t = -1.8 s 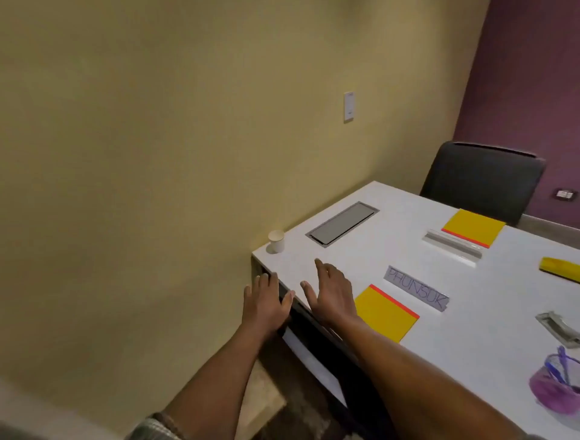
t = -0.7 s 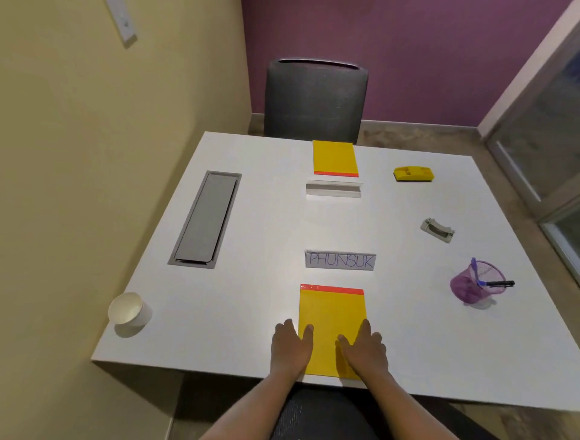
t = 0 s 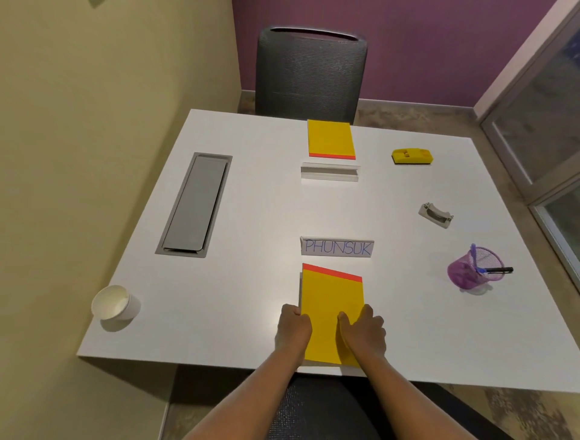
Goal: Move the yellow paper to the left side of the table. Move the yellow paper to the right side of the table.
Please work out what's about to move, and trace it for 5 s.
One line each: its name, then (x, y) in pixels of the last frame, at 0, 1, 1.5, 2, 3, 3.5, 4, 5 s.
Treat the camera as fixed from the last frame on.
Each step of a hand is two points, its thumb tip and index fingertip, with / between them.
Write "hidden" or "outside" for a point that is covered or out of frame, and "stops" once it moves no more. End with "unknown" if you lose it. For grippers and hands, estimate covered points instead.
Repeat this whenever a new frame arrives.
yellow paper pad with red strip: (332, 314) (226, 261) (190, 238) (183, 240) (177, 237) stops
left hand: (301, 321)/(302, 315) (185, 253)/(187, 249) (159, 228)/(152, 229) (153, 233)/(146, 233) (276, 238)/(264, 226) (542, 339)/(512, 306) outside outside
right hand: (342, 312)/(365, 308) (260, 264)/(260, 255) (216, 238)/(220, 229) (204, 245)/(205, 245) (296, 256)/(303, 240) (573, 375)/outside outside outside

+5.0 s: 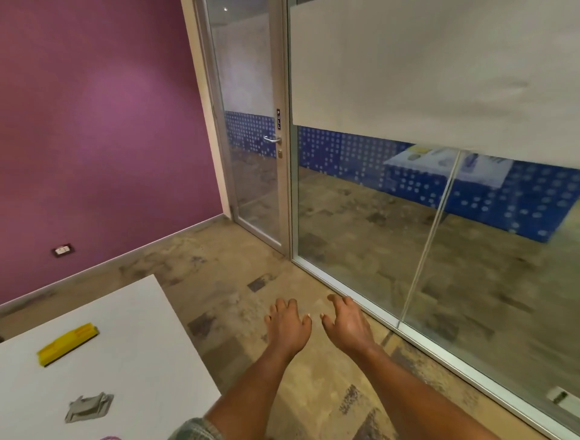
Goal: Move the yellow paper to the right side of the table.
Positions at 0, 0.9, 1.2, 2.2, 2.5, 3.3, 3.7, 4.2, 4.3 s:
left hand: (307, 313)/(295, 303) (261, 243)/(249, 245) (231, 229)/(220, 232) (132, 216)/(121, 222) (109, 210)/(98, 218) (6, 220)/outside outside outside outside
right hand: (321, 312)/(330, 295) (272, 234)/(271, 226) (240, 220)/(239, 214) (141, 208)/(136, 204) (118, 203)/(110, 200) (14, 211)/(4, 210) outside outside outside

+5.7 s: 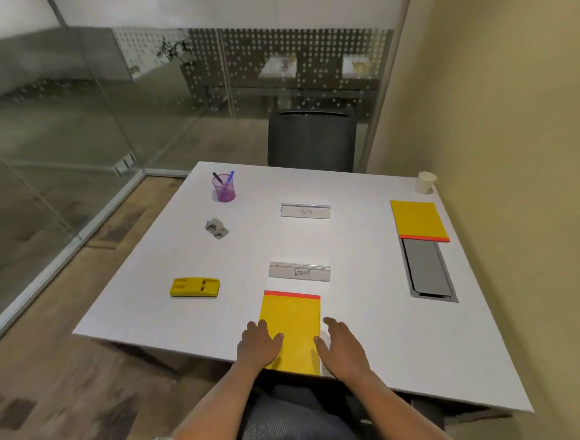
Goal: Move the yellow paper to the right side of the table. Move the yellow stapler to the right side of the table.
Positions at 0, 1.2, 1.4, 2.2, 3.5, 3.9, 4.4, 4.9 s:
yellow paper pad with red strip: (291, 331) (294, 343) (306, 344) (445, 326) (460, 330) stops
left hand: (281, 331)/(263, 323) (272, 361)/(256, 361) (289, 360)/(278, 360) (424, 337)/(422, 330) (357, 328)/(349, 319) (280, 330)/(269, 324) (262, 335)/(243, 308) (258, 341)/(248, 328)
right hand: (315, 335)/(323, 316) (322, 347)/(332, 342) (345, 351)/(349, 351) (491, 346)/(493, 344) (411, 335)/(423, 323) (328, 328)/(337, 314) (247, 303)/(254, 289) (205, 302)/(207, 275)

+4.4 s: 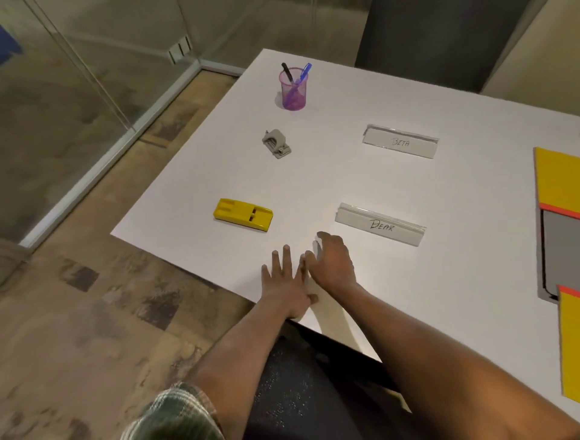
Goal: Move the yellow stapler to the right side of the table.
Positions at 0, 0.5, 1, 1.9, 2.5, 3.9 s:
yellow stapler: (243, 214) (243, 214) (260, 212) (504, 273) outside outside
left hand: (315, 291)/(297, 252) (310, 297)/(298, 275) (318, 295)/(297, 262) (383, 299)/(349, 260) (472, 323)/(459, 285) (445, 325)/(448, 289)
right hand: (306, 250)/(315, 234) (253, 234)/(260, 202) (272, 230)/(280, 218) (500, 285)/(499, 285) outside (468, 276)/(486, 256)

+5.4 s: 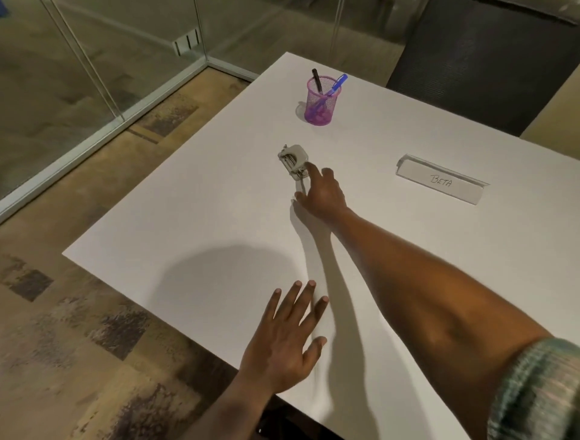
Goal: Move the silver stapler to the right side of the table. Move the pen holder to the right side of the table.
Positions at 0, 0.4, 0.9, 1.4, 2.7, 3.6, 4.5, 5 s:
silver stapler: (294, 161) (295, 164) (306, 202) (406, 303) outside outside outside outside
left hand: (320, 335)/(319, 295) (320, 333)/(320, 294) (319, 335)/(318, 299) (319, 336)/(318, 298) (553, 431)/(525, 377) outside/(527, 394) outside/(429, 399) outside
right hand: (297, 194)/(306, 166) (294, 177)/(298, 165) (306, 203)/(316, 194) (420, 305)/(424, 311) outside outside outside outside

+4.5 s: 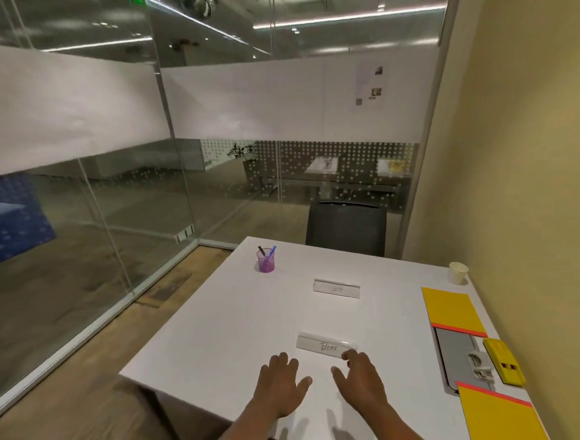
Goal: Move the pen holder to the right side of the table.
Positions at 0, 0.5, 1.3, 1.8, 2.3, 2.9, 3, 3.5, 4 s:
left hand: (307, 375)/(293, 364) (242, 391)/(224, 375) (6, 393)/outside outside (12, 287)/(4, 288) (93, 241)/(89, 241) (103, 237)/(100, 236) (140, 217)/(141, 216) (168, 205)/(170, 204)
right hand: (334, 364)/(343, 355) (259, 385)/(271, 364) (19, 390)/(51, 361) outside (20, 287)/(39, 278) (97, 243)/(111, 239) (108, 239)/(120, 234) (141, 219)/(153, 218) (170, 207)/(180, 206)

